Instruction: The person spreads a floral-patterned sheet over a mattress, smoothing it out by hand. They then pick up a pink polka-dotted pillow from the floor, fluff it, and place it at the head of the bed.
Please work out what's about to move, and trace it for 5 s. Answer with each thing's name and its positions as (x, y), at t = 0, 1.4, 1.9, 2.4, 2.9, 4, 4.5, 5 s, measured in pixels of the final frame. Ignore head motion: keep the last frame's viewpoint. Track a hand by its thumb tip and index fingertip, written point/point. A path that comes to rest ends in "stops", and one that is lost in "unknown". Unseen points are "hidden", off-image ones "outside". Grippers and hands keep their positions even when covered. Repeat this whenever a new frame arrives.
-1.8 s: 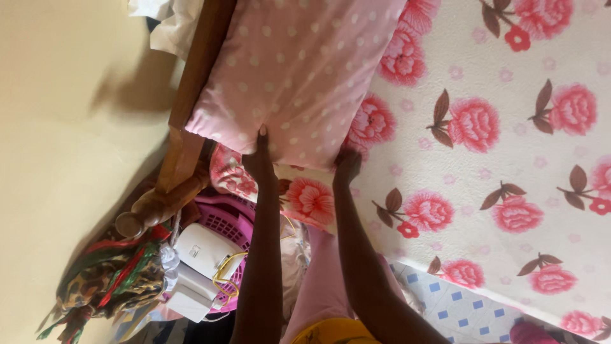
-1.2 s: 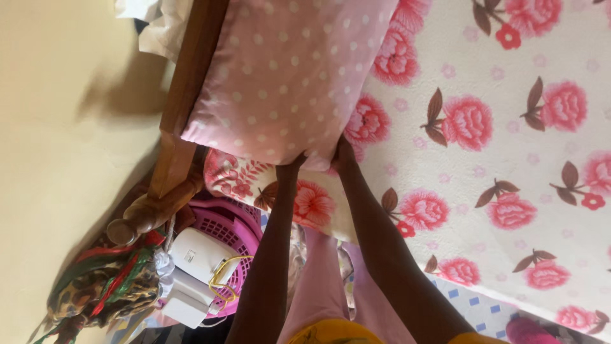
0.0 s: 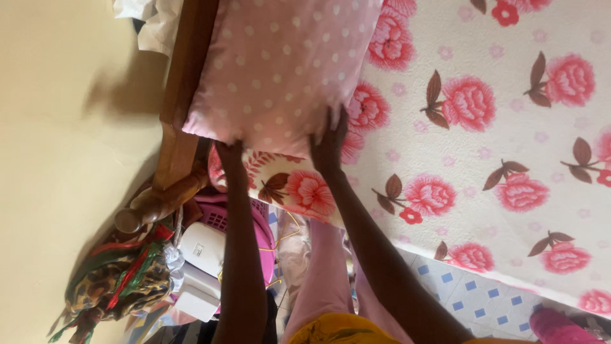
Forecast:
pink polka-dotted pillow: (282, 62) (311, 84) (311, 84) (311, 84) (311, 84) hidden hidden hidden
left hand: (246, 139)/(229, 130) (383, 251)/(379, 229) (445, 297)/(443, 270) (508, 278)/(505, 250) outside outside outside outside
right hand: (313, 134)/(331, 111) (392, 251)/(404, 233) (491, 299)/(511, 296) (572, 338)/(592, 341) outside outside outside outside

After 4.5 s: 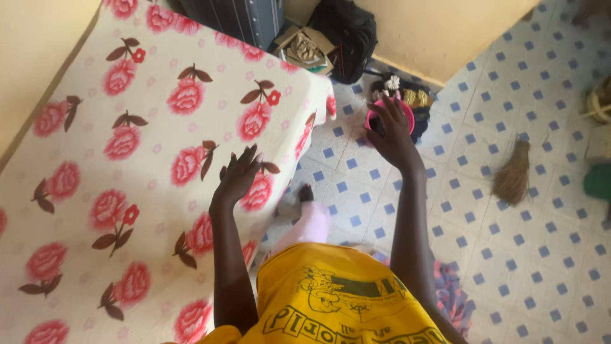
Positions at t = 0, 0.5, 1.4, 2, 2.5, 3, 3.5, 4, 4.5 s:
floral-patterned sheet: (119, 196) (119, 196) (119, 196) (119, 196) (119, 196) (119, 196) (119, 196) (119, 196) (231, 81)
left hand: (258, 167)/(257, 151) (255, 119)/(231, 107) (271, 95)/(242, 94) (282, 121)/(264, 133) (262, 89)/(245, 96) (266, 111)/(255, 127) (320, 99)/(319, 114) (324, 74)/(322, 83) (309, 79)/(301, 90)
right hand: (363, 131)/(367, 105) (365, 50)/(367, 31) outside outside outside outside (258, 34)/(245, 38) (299, 82)/(292, 90) (280, 74)/(276, 83)

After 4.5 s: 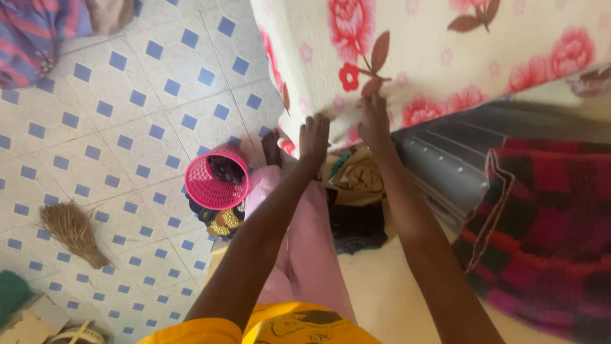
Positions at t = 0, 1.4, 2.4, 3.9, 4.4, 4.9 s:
floral-patterned sheet: (420, 53) (423, 75) (396, 96) (381, 87) stops
left hand: (329, 146)/(326, 126) (325, 159)/(307, 161) (312, 146)/(299, 139) (310, 166)/(311, 165) (306, 166)/(290, 149) (302, 175)/(304, 177)
right hand: (365, 121)/(362, 105) (347, 149)/(353, 143) (323, 149)/(322, 150) (317, 167)/(319, 171) (312, 161)/(323, 162) (315, 172)/(316, 169)

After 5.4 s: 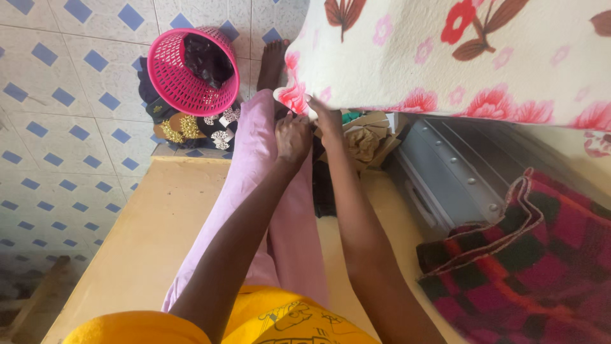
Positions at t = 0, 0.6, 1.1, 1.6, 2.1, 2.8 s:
floral-patterned sheet: (453, 53) (454, 57) (448, 57) (450, 61) (453, 71) (486, 70)
left hand: (308, 125)/(306, 124) (302, 117)/(294, 108) (310, 68)/(326, 82) (343, 71)/(326, 74) (306, 62)/(303, 60) (375, 35)/(377, 2)
right hand: (310, 100)/(312, 98) (330, 105)/(341, 104) (352, 99)/(342, 91) (387, 108)/(382, 106) (380, 119)/(377, 119) (323, 126)/(324, 99)

